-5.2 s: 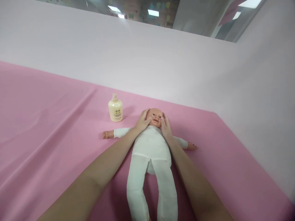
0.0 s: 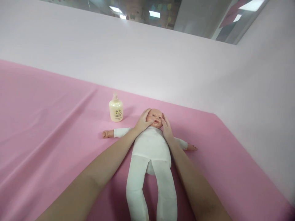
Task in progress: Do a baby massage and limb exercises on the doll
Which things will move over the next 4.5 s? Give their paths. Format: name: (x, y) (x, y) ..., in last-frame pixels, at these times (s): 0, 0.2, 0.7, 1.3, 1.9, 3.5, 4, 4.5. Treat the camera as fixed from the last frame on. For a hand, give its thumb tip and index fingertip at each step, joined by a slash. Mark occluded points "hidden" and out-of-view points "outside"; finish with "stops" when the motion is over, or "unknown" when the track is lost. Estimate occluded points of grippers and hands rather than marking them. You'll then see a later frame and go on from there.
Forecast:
left hand: (155, 117)/(151, 108) (155, 118)/(152, 108) (150, 113)/(152, 108) (157, 121)/(152, 108) (157, 123)/(152, 108) (155, 119)/(153, 109) (158, 128)/(153, 108) (156, 128)/(153, 107)
right hand: (161, 118)/(162, 111) (158, 119)/(162, 112) (162, 118)/(162, 112) (156, 121)/(162, 112) unknown

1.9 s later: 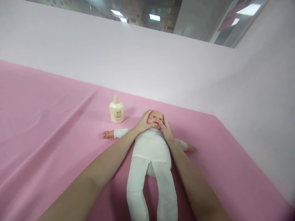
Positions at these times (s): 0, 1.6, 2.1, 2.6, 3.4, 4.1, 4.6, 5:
baby doll in white outfit: (152, 152) (151, 151) (151, 152) (152, 151) (151, 151) (152, 151) (151, 157) (152, 160)
left hand: (157, 124)/(153, 110) (155, 120)/(153, 110) (158, 129)/(153, 109) (156, 129)/(153, 109) (147, 125)/(153, 109) (126, 95)/(132, 92) (166, 126)/(171, 125) (170, 151)/(173, 147)

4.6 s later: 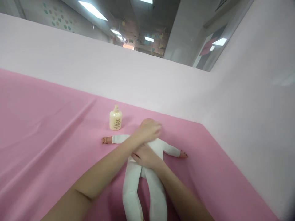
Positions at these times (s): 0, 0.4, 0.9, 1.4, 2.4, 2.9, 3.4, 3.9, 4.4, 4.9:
baby doll in white outfit: (146, 158) (147, 162) (146, 165) (144, 165) (144, 167) (146, 164) (146, 160) stops
left hand: (158, 132)/(162, 131) (162, 154)/(165, 151) (151, 158)/(156, 149) unknown
right hand: (134, 153)/(127, 148) (137, 160)/(131, 155) (152, 168)/(151, 155) (140, 150)/(135, 145) (128, 180)/(122, 169) (144, 155)/(142, 146) (162, 149)/(161, 143) (178, 150)/(183, 148) unknown

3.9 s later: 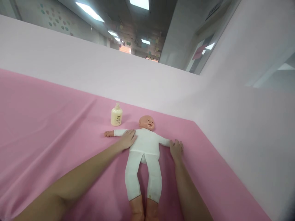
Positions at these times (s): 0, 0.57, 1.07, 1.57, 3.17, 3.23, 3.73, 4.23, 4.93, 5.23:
left hand: (136, 135)/(136, 131) (114, 124)/(115, 124) unknown

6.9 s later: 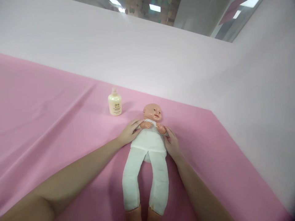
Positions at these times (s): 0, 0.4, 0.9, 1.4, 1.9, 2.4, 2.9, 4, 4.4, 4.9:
left hand: (141, 128)/(145, 120) (139, 125)/(140, 116) (121, 116)/(118, 111) (124, 116)/(118, 108) (137, 126)/(143, 119) (138, 128)/(148, 126) (138, 128)/(147, 125) (133, 120)/(133, 112) (141, 129)/(146, 123) (129, 117)/(128, 110)
right hand: (164, 135)/(162, 126) (165, 133)/(166, 125) (180, 133)/(185, 126) (178, 130)/(186, 126) (167, 134)/(166, 126) (166, 136)/(161, 129) (167, 138)/(160, 130) (177, 130)/(185, 122) (167, 136)/(164, 127) (177, 131)/(185, 122)

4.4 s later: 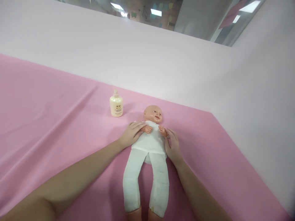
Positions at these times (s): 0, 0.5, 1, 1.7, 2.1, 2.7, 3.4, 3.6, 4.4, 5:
left hand: (142, 130)/(146, 125) (130, 118)/(130, 111) (126, 116)/(125, 110) (141, 129)/(146, 123) (130, 118)/(129, 112) (122, 116)/(122, 113) (141, 129)/(145, 123) (139, 126)/(140, 119) (126, 117)/(125, 114) (142, 130)/(143, 124)
right hand: (167, 137)/(165, 128) (177, 133)/(185, 124) (180, 133)/(188, 125) (167, 137)/(163, 129) (176, 133)/(182, 123) unknown

